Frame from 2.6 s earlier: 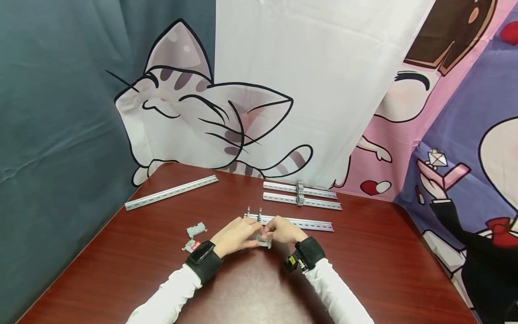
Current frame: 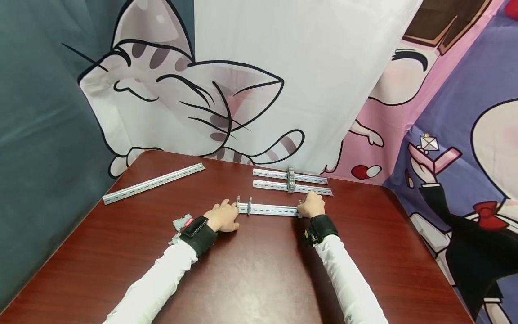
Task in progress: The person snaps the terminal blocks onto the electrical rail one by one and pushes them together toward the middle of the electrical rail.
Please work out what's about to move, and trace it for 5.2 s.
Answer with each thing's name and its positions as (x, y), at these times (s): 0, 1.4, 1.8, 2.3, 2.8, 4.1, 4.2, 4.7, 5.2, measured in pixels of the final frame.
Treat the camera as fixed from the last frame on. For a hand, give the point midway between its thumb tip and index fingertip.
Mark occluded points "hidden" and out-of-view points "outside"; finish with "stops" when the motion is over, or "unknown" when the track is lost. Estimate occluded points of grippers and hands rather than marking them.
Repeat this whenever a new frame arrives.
gray terminal block: (300, 209) (291, 208) (287, 208) (284, 209) (282, 209) stops
right hand: (296, 210) (287, 211) (283, 210) (280, 210) (277, 210) (243, 211) (243, 211) (245, 211) (251, 211)

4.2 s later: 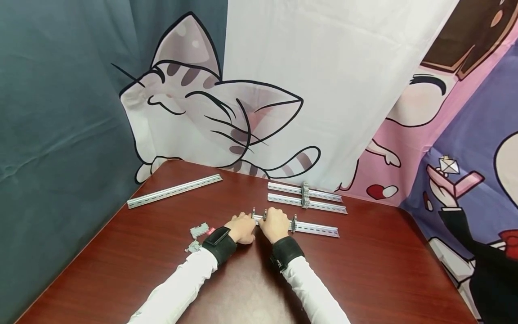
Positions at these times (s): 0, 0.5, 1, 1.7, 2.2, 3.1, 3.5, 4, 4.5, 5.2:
gray terminal block: (265, 215) (267, 215) (274, 216) (280, 217) (285, 218) (291, 219) stops
right hand: (258, 222) (260, 221) (266, 222) (273, 223) (278, 223) (285, 225) (285, 225) (287, 225) (287, 225) (265, 219)

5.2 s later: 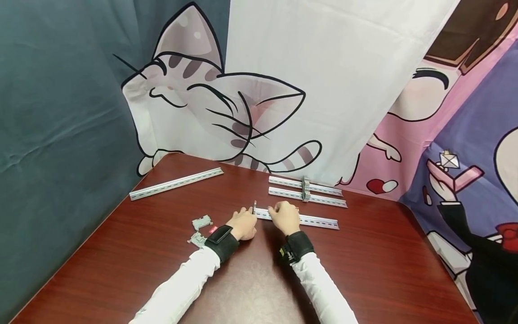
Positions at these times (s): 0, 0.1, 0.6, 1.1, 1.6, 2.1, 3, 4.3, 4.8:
gray terminal block: (255, 208) (255, 208) (256, 208) (256, 207) (257, 208) (262, 209) (274, 211) (286, 212) (290, 212)
right hand: (266, 212) (258, 211) (248, 211) (248, 210) (247, 213) (252, 214) (266, 216) (279, 216) (282, 216)

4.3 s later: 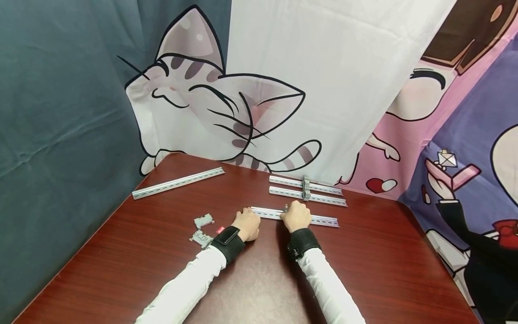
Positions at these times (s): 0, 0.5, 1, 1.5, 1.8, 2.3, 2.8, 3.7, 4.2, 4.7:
gray terminal block: (297, 214) (297, 214) (297, 214) (297, 214) (297, 214) (297, 214) (298, 213) (306, 207) (307, 203) (308, 201)
gray terminal block: (295, 214) (295, 214) (295, 214) (295, 214) (295, 214) (295, 214) (296, 213) (305, 207) (306, 203) (306, 201)
gray terminal block: (287, 211) (290, 211) (292, 211) (292, 211) (292, 212) (295, 213) (295, 213) (303, 207) (304, 203) (304, 201)
slotted metal rail: (295, 217) (295, 217) (295, 217) (295, 217) (295, 217) (295, 217) (295, 218) (303, 213) (304, 210) (305, 208)
left hand: (249, 227) (249, 226) (250, 228) (250, 227) (250, 227) (250, 228) (244, 219) (231, 224) (224, 223) (217, 219)
right hand: (279, 214) (283, 215) (285, 215) (286, 216) (286, 216) (288, 216) (289, 217) (299, 211) (300, 207) (301, 205)

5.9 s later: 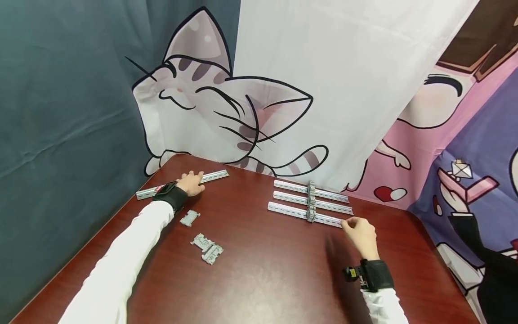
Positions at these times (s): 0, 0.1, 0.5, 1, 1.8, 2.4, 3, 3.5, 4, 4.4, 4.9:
slotted metal rail: (183, 184) (183, 184) (183, 185) (190, 191) (212, 203) (233, 213) (255, 227) (275, 233) (290, 237) (298, 239) (297, 240)
left hand: (198, 179) (201, 180) (206, 187) (209, 198) (229, 212) (247, 227) (270, 245) (292, 254) (310, 259) (319, 257) (237, 217)
right hand: (337, 224) (341, 226) (345, 230) (337, 235) (339, 239) (335, 241) (331, 242) (331, 244) (334, 248) (339, 251) (332, 243)

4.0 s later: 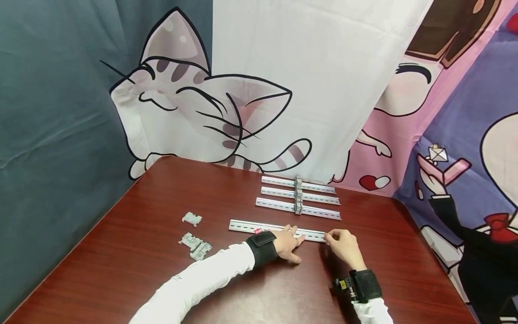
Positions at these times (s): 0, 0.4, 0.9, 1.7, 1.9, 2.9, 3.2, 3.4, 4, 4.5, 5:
gray terminal block: (192, 219) (192, 219) (189, 222) (186, 225) (189, 225) (221, 231) (224, 229) (225, 228) (212, 228) (208, 227) (208, 222)
left hand: (297, 251) (307, 248) (223, 215) (190, 215) (194, 214) (240, 217) (234, 223) (231, 235) (230, 249) stops
right hand: (320, 239) (325, 241) (318, 234) (312, 236) (303, 232) (242, 223) (245, 226) (248, 228) (242, 229) stops

